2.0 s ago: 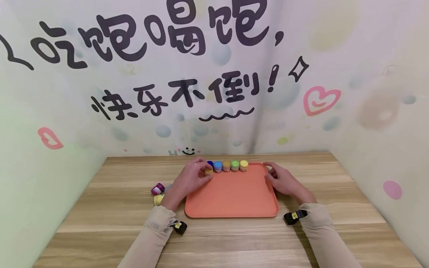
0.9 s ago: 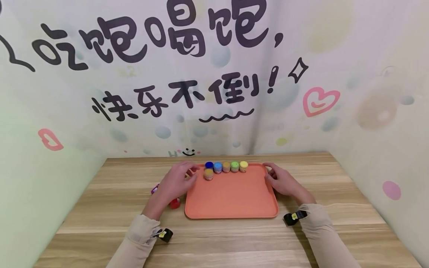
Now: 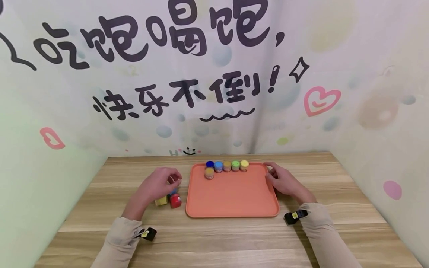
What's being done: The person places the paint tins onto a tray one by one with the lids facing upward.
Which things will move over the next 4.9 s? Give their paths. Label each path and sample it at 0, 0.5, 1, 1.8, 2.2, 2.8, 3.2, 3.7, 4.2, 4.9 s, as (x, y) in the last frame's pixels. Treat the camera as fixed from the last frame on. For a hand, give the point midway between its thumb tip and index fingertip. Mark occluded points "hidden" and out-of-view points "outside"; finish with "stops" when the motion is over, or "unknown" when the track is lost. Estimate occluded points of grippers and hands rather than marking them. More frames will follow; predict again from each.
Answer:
light blue paint tin: (174, 193) (172, 192) (171, 189) (174, 185) (178, 182) (187, 178) (198, 180) (204, 181) (211, 180) (217, 172)
left hand: (180, 182) (177, 187) (174, 190) (177, 185) (181, 181) (192, 177) (200, 181) (208, 179) (214, 177) (219, 172)

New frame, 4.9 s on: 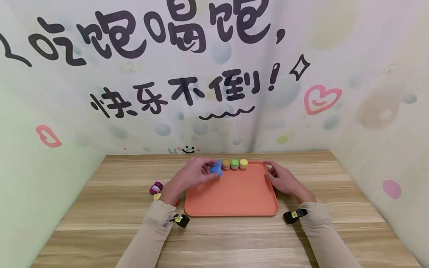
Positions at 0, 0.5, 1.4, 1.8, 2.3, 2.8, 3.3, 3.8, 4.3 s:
left hand: (218, 171) (220, 169) (220, 172) (220, 174) (219, 173) (219, 171) (214, 170) (205, 171) (195, 173)

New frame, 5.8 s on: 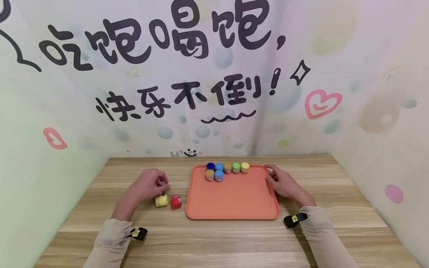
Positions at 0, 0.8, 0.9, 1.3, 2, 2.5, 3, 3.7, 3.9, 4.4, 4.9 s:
purple paint tin: (159, 185) (161, 184) (162, 183) (166, 179) (177, 178) (184, 178) (192, 177) (207, 173) (212, 172) (220, 168) (227, 170)
left hand: (168, 187) (167, 187) (169, 186) (172, 181) (182, 180) (189, 179) (197, 178) (211, 175) (215, 173) (225, 169) (231, 171)

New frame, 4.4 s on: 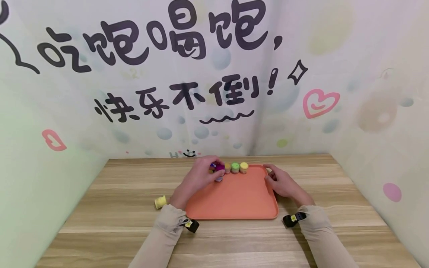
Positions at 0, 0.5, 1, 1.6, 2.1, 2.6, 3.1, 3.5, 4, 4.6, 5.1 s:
purple paint tin: (219, 168) (226, 170) (227, 172) stops
left hand: (224, 169) (230, 171) (231, 174) (230, 175) (230, 175) (229, 175) (227, 176) (217, 179) (200, 182) (185, 188) (178, 192)

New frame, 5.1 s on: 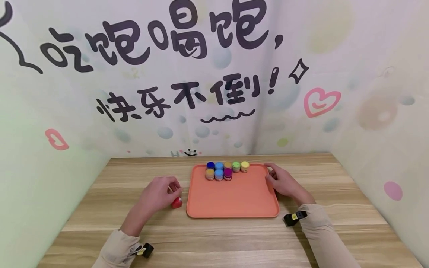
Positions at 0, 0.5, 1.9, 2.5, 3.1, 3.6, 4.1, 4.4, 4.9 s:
red paint tin: (176, 203) (177, 202) (183, 190) (195, 184) (207, 179) (216, 176) (227, 171) (230, 170) (235, 170)
left hand: (180, 190) (181, 195) (187, 194) (199, 186) (212, 181) (219, 180) (230, 175) (234, 174) (239, 173)

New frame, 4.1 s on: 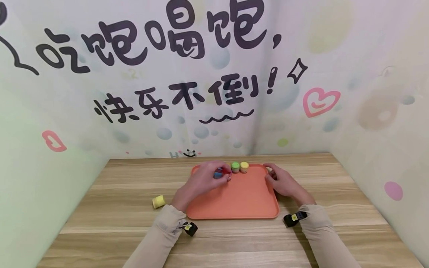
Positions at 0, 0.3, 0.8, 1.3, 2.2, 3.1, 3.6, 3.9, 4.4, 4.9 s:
red paint tin: (226, 171) (229, 171) (234, 170) (236, 172) stops
left hand: (229, 175) (233, 175) (238, 174) (240, 175) (240, 176) (215, 175) (191, 180) (183, 184) (168, 193) (162, 199)

